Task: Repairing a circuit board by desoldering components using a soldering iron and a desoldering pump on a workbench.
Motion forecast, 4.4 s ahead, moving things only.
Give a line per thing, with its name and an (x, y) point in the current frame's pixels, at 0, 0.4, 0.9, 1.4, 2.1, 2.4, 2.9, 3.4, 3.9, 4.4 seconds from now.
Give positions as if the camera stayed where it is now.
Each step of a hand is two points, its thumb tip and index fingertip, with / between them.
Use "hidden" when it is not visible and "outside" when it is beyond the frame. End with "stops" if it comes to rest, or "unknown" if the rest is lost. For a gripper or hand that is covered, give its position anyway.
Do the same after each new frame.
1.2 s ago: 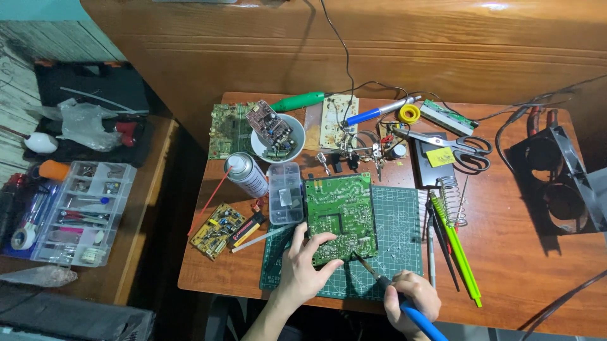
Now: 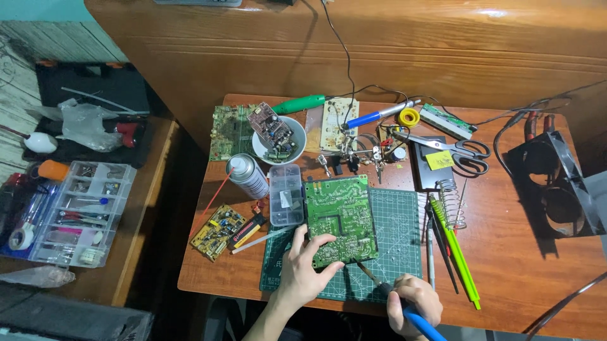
blue-handled soldering iron with black collar: (402, 305) (401, 305) (418, 308) (446, 311) (436, 311) (432, 318) (435, 316) (437, 314) (435, 310) (433, 311)
right hand: (394, 290)/(393, 296) (392, 290)/(391, 296) (413, 293)/(412, 295) (441, 292)/(439, 295) (431, 293)/(428, 297) (427, 300)/(424, 308) (429, 294)/(425, 302) (429, 293)/(426, 299) (430, 293)/(427, 296) (433, 293)/(431, 298)

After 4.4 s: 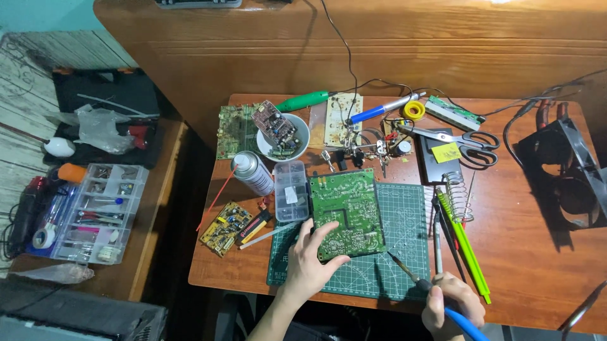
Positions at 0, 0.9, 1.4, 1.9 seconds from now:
blue-handled soldering iron with black collar: (439, 303) (424, 296) stops
left hand: (348, 259)/(335, 224) (334, 233)/(324, 208) (330, 227)/(324, 209) (336, 230)/(324, 209)
right hand: (438, 285)/(436, 290) (422, 279)/(420, 287) stops

